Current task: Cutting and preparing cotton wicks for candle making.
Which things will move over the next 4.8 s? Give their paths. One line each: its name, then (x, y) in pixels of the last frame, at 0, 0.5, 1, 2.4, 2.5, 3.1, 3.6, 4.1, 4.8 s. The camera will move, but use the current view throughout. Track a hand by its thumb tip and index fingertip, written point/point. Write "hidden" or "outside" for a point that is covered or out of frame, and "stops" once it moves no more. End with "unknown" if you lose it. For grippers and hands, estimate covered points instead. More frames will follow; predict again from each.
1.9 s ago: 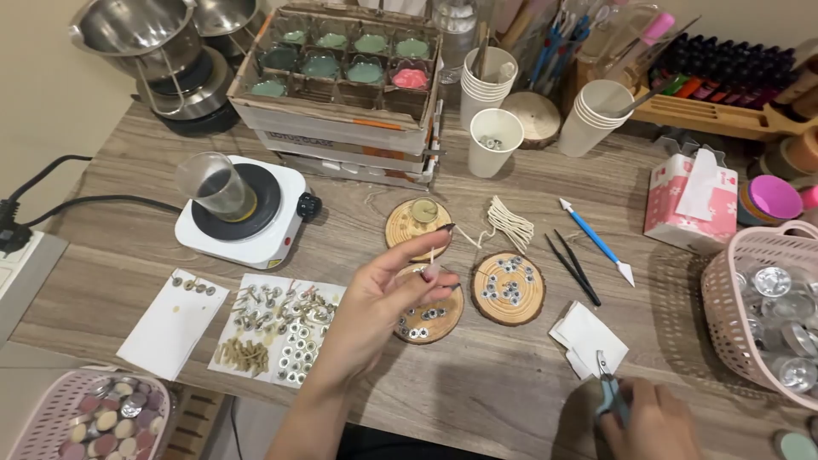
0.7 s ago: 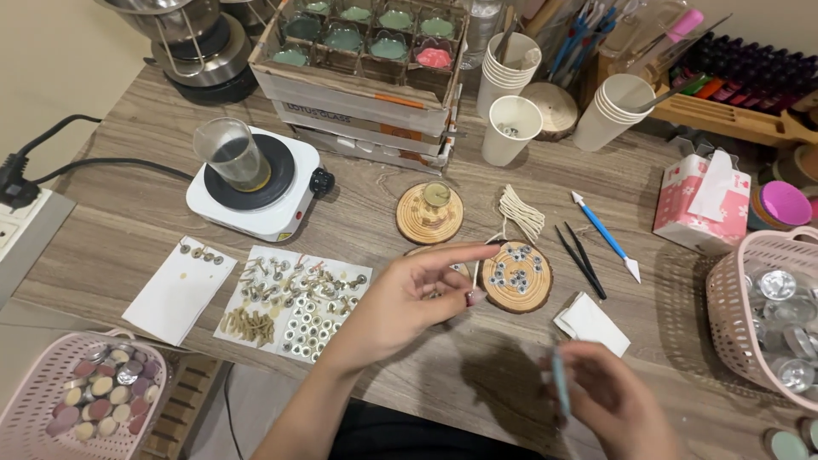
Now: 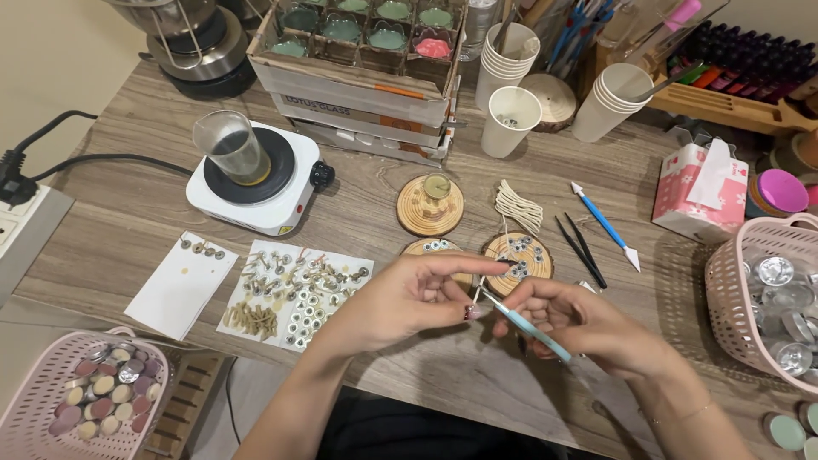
light blue scissors: (524, 326) (499, 305) (482, 310) (501, 322) (503, 323) (506, 325) (497, 326) (498, 323) (506, 328)
left hand: (469, 318)/(503, 267) (463, 292)/(467, 227) (462, 277)/(474, 241) (465, 289)/(480, 261) (466, 291)/(483, 262) (468, 292)/(484, 265) (471, 291)/(478, 257) (455, 288)/(468, 262) (465, 293)/(476, 270)
right hand: (540, 345)/(505, 315) (507, 332)/(493, 290) (480, 334)/(470, 302) (507, 354)/(494, 315) (507, 355)/(497, 316) (510, 358)/(499, 315) (499, 352)/(490, 314) (504, 347)/(491, 313) (511, 358)/(497, 318)

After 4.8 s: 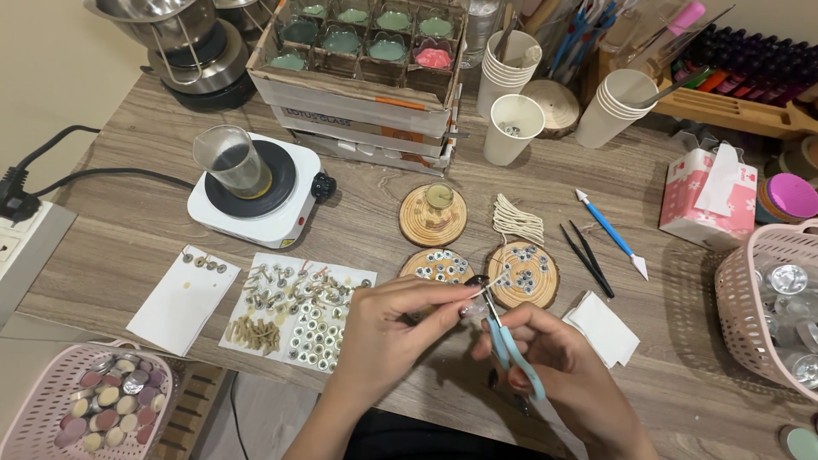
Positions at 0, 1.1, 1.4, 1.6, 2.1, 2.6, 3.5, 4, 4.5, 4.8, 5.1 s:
light blue scissors: (504, 342) (521, 403) (562, 402) (557, 397) stops
short cut wick piece: hidden (412, 270) (430, 280) (443, 286) (473, 302) (465, 294) (443, 301) (452, 307) stops
left hand: (459, 310)/(470, 286) (408, 279)/(416, 266) (428, 283)/(441, 310) (433, 288)/(446, 299) (467, 316)/(470, 302) (461, 313)/(465, 296) (433, 309)/(440, 305) (444, 321)/(445, 309) (453, 315)/(446, 297) (452, 319)/(450, 298) (460, 323)/(456, 291)
right hand: (509, 375)/(494, 332) (543, 434)/(527, 383) (592, 432)/(565, 377) (592, 424)/(556, 365) (593, 360)/(564, 331) (497, 294)/(484, 266) (461, 308)/(449, 282) (469, 309)/(464, 295) stops

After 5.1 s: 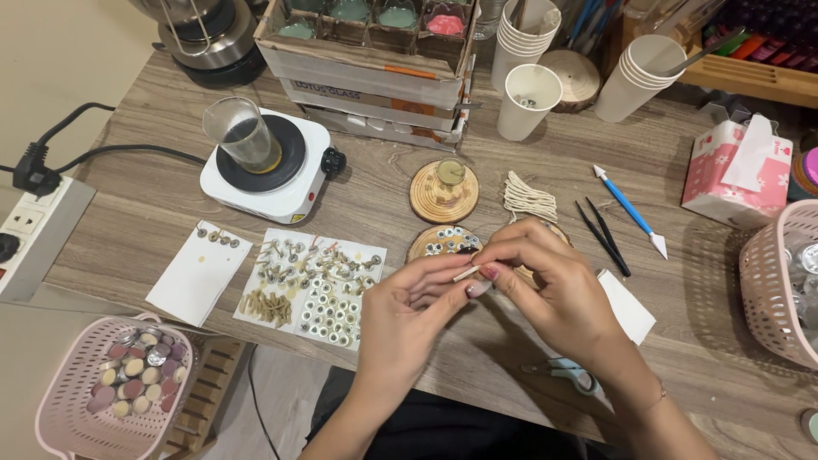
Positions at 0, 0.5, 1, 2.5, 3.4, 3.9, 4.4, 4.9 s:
light blue scissors: (565, 371) (565, 371) (565, 371) (535, 363) (531, 334) (470, 298) stops
left hand: (472, 288)/(469, 257) (467, 280)/(468, 257) (448, 265)/(457, 245) (440, 259)/(456, 256) (434, 252)/(449, 245) (443, 255)/(454, 251) (445, 258)/(454, 254) (445, 258)/(456, 258)
right hand: (486, 274)/(481, 260) (488, 272)/(482, 257) (557, 342)/(557, 309) (557, 348)/(551, 325) (537, 346)/(541, 311) (473, 318)/(452, 301) stops

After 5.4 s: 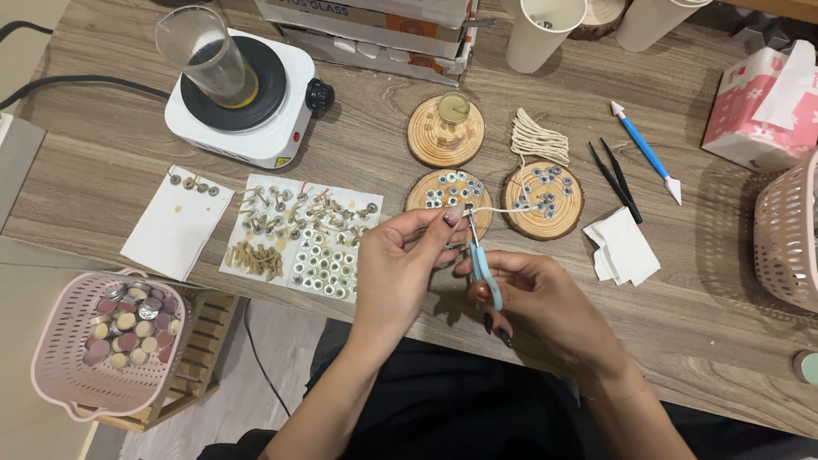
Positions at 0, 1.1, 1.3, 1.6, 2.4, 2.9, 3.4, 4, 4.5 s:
light blue scissors: (481, 263) (664, 306) (674, 302) (684, 294) (691, 249) (539, 109) (777, 319) (652, 225) (605, 280)
bundle of cotton wick string: (539, 138) (568, 139) (568, 139) (568, 139) (576, 136) (574, 124) (746, 317) (761, 319) (722, 318)
black tweezers: (616, 180) (616, 180) (616, 180) (616, 180) (616, 180) (616, 180) (616, 180) (649, 169) (659, 172)
left hand: (452, 216)/(462, 215) (516, 277)/(522, 261) (528, 277)/(538, 247) (600, 266)/(589, 273) (539, 168)/(549, 146) (535, 113)/(536, 97) (530, 305)/(543, 293) (551, 302)/(556, 277) (550, 289)/(561, 247)
right hand: (478, 286)/(458, 271) (670, 337)/(670, 302) (679, 330)/(679, 295) (678, 323)/(689, 287) (686, 249)/(680, 230) (555, 134)/(559, 122) (743, 339)/(731, 314) (647, 237)/(646, 203) (571, 282)/(563, 277)

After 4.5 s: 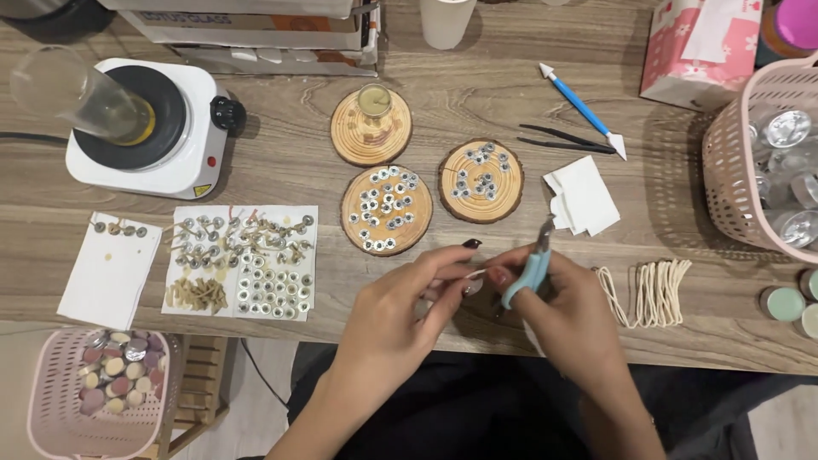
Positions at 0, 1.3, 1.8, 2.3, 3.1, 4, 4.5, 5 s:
light blue scissors: (533, 268) (530, 292) (554, 269) (566, 277) (490, 358) (483, 325) stops
bundle of cotton wick string: (652, 293) (621, 299) (627, 297) (633, 286) (621, 288) stops
left hand: (463, 293)/(466, 247) (447, 278)/(448, 266) (439, 269)/(455, 266) (460, 298)/(473, 267) (447, 286)/(468, 264) (448, 285)/(464, 262) stops
right hand: (497, 277)/(492, 270) (494, 304)/(489, 297) (512, 281)/(511, 279) (521, 286)/(524, 278) (462, 377)/(457, 352) (459, 345)/(447, 329) stops

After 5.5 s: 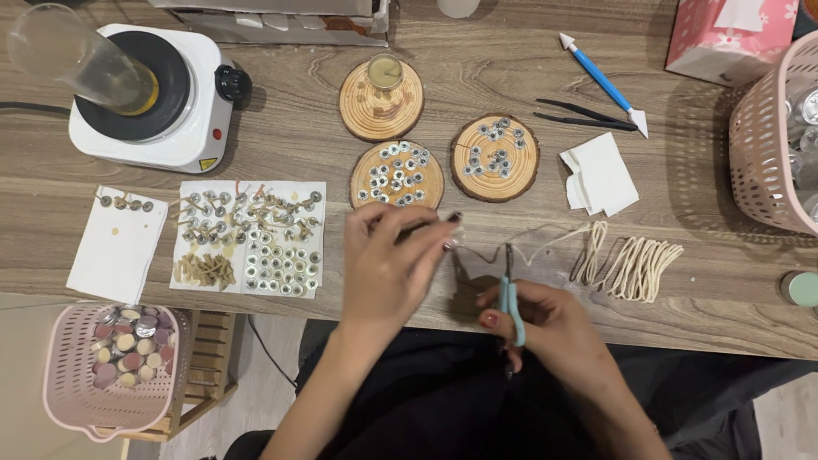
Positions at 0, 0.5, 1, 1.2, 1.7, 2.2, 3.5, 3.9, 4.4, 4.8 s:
light blue scissors: (509, 296) (510, 302) (488, 358) (540, 319) (564, 240) (570, 243) (498, 285) (504, 269) (511, 266) (539, 272)
short cut wick piece: (452, 233) (450, 249) stops
short cut wick piece: hidden hidden hidden hidden hidden hidden hidden hidden (473, 224) (450, 260)
left hand: (444, 244)/(451, 226) (453, 266)/(460, 223) (501, 270)/(516, 251) (483, 263)/(503, 239) (471, 280)/(484, 256) (482, 279)/(487, 249) (467, 254)/(480, 234) (472, 235)/(485, 215) (465, 232)/(474, 217) (476, 263)/(480, 223)
right hand: (488, 319)/(480, 309) (486, 325)/(482, 315) (473, 401)/(457, 364) (522, 364)/(497, 302) (522, 254)/(513, 255) (523, 255)/(517, 256) (476, 310)/(466, 295) (484, 291)/(477, 286) (485, 292)/(479, 285) (514, 299)/(503, 286)

